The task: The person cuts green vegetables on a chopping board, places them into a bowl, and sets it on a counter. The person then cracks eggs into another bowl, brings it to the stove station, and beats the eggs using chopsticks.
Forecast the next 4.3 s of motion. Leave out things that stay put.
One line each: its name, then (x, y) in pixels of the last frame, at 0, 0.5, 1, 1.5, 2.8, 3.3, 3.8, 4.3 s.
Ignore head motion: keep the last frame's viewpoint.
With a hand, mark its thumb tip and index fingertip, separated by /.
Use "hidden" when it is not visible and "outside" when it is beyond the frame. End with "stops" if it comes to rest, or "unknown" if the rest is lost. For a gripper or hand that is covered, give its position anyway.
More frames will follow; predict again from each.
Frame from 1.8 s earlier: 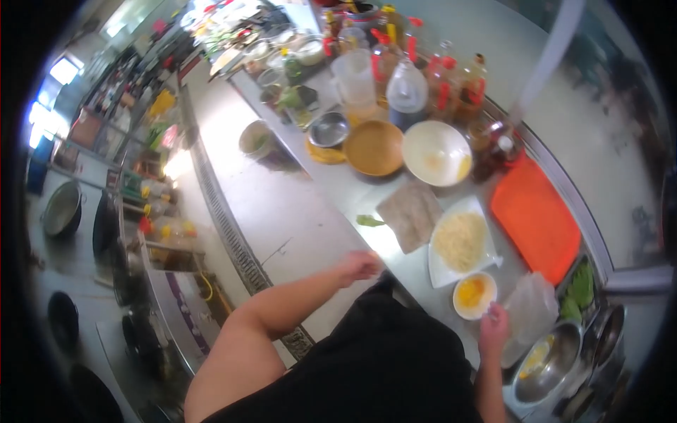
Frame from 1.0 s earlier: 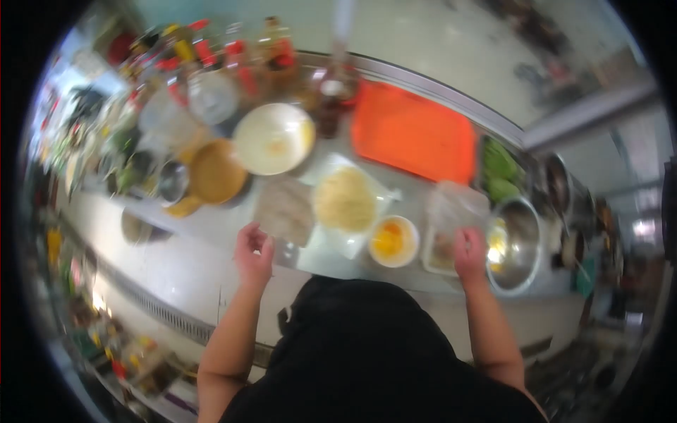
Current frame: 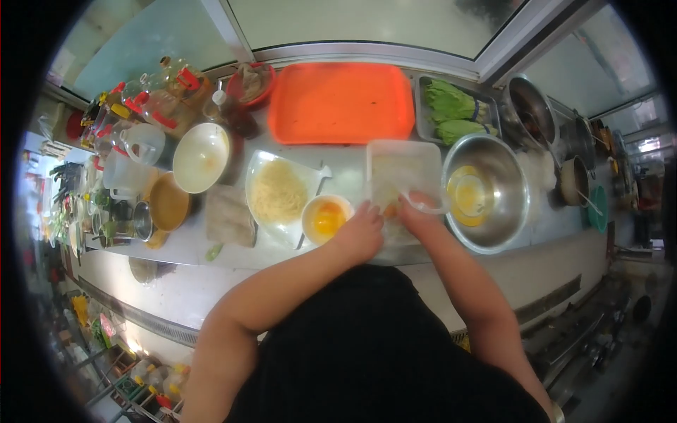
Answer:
brown egg: (390, 210) (390, 210) (393, 211) (398, 200) (429, 266) (419, 263) (336, 233) (324, 231)
left hand: (372, 243)/(369, 239) (370, 241)/(368, 236) (368, 234)/(364, 229) (373, 234)/(369, 231) (364, 207)/(363, 190) (332, 208)/(331, 192) (331, 247)/(341, 225) (320, 238)/(319, 224)
right hand: (401, 206)/(402, 201) (401, 211)/(400, 199) (398, 220)/(401, 207) (400, 207)/(406, 201) (421, 265)/(427, 259) (410, 268)/(424, 255) (335, 234)/(339, 227) (328, 244)/(326, 222)

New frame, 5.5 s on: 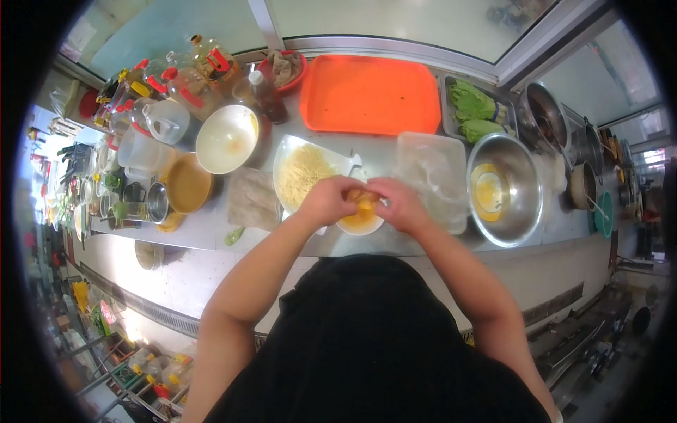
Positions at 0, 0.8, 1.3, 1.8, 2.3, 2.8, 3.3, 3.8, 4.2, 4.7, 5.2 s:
small white bowl: (361, 216) (361, 216) (361, 216) (361, 216) (361, 216) (361, 216) (361, 216) (361, 216) (361, 216) (359, 207) (302, 296)
brown egg: (363, 198) (359, 192) (365, 199) (371, 213) (352, 215) (332, 218) (247, 265) hidden hidden hidden hidden
left hand: (354, 207)/(358, 189) (346, 205)/(353, 187) (348, 214)/(355, 195) (346, 227)/(359, 203) (310, 281)/(330, 260) (319, 233)/(326, 208) (236, 260)/(244, 255) (160, 265)/(165, 265) (207, 231)/(207, 228) (269, 286)/(268, 281) (287, 361)/(285, 356)
right hand: (378, 207)/(369, 188) (375, 198)/(368, 182) (379, 187)/(372, 181) (398, 196)/(381, 193) (431, 313)/(390, 264) (342, 242)/(345, 206) (310, 246)/(300, 216) (308, 239)/(303, 216) (357, 238)/(360, 232) (369, 225)/(365, 227) (325, 291)/(321, 291)

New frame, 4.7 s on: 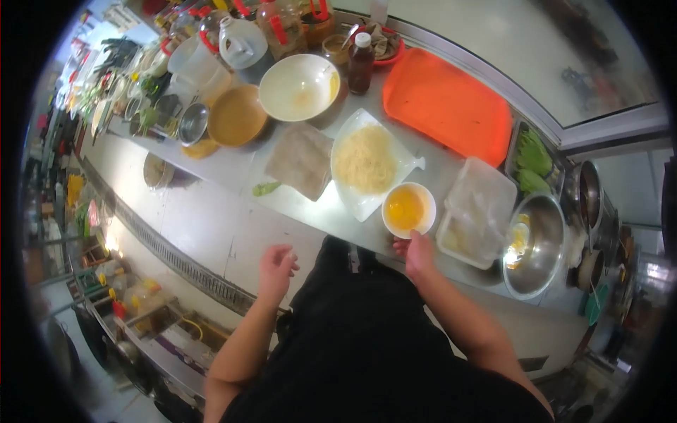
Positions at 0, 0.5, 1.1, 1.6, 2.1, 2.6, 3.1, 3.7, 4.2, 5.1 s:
small white bowl: (408, 209) (323, 278) (219, 402) outside outside outside outside stops
left hand: (291, 255)/(291, 249) (276, 335)/(275, 329) (227, 411)/(223, 401) outside outside outside outside outside outside outside
right hand: (411, 230)/(405, 230) (350, 280)/(344, 279) (212, 396)/(217, 396) outside outside outside outside outside outside outside

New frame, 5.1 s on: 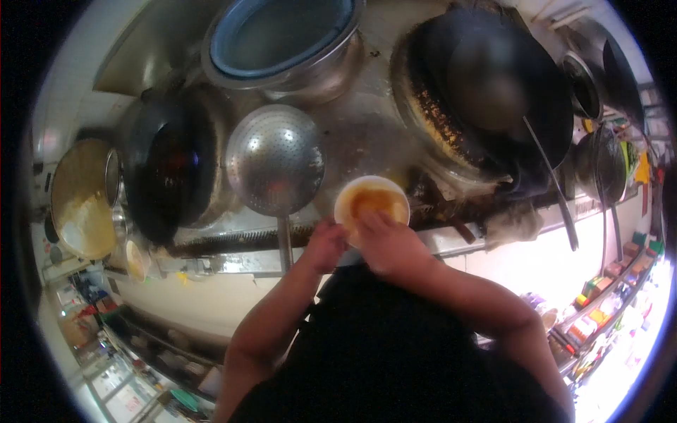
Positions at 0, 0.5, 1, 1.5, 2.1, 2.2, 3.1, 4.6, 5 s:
small white bowl: (371, 207) (355, 294) (317, 394) (290, 404) (278, 388) (280, 390) outside outside outside
left hand: (343, 228)/(347, 212) (346, 312)/(343, 292) (328, 403)/(322, 390) (308, 410)/(301, 399) (297, 396)/(293, 383) (300, 396)/(296, 384) outside outside outside
right hand: (370, 244)/(364, 228) (379, 267)/(367, 256) (356, 214)/(354, 204) (288, 31)/(292, 28) (276, 45)/(274, 40) (259, 96)/(256, 89) (236, 319)/(236, 314) outside outside

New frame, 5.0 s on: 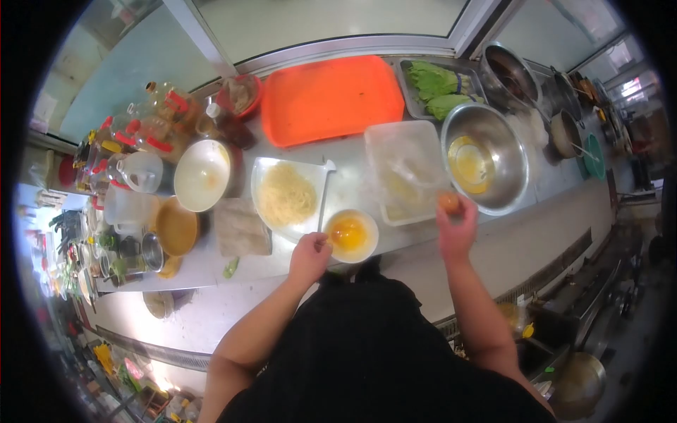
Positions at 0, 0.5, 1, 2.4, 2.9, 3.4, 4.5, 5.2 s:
brown egg: (450, 202) (384, 236) (347, 232) (348, 232) (348, 228) (352, 227) hidden hidden
left hand: (328, 246)/(322, 237) (328, 248)/(318, 224) (348, 246)/(348, 221) (342, 241)/(341, 223) (334, 245)/(342, 227) (338, 247)/(330, 226) (180, 312)/(183, 312) (336, 252)/(337, 250)
right hand: (438, 212)/(453, 198) (380, 247)/(386, 227) (353, 234)/(351, 226) (361, 242)/(352, 222) (374, 239)/(356, 226) (361, 238)/(360, 221) (309, 283)/(309, 277) (330, 207)/(330, 199)

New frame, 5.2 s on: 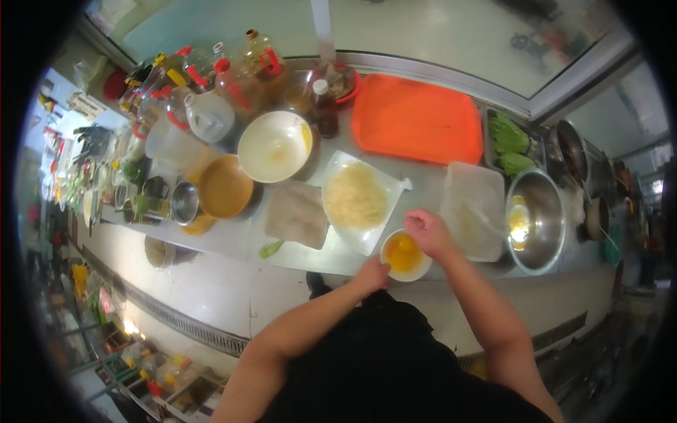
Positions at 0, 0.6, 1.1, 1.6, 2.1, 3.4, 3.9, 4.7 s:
small white bowl: (405, 255) (343, 259) (328, 289) (397, 376) outside outside outside outside
left hand: (387, 267)/(386, 265) (322, 274)/(326, 276) (306, 289)/(306, 278) (382, 365)/(391, 354) outside/(451, 420) outside outside outside
right hand: (408, 225)/(408, 217) (371, 254)/(369, 247) (354, 297)/(351, 292) (408, 401)/(400, 397) outside outside outside outside

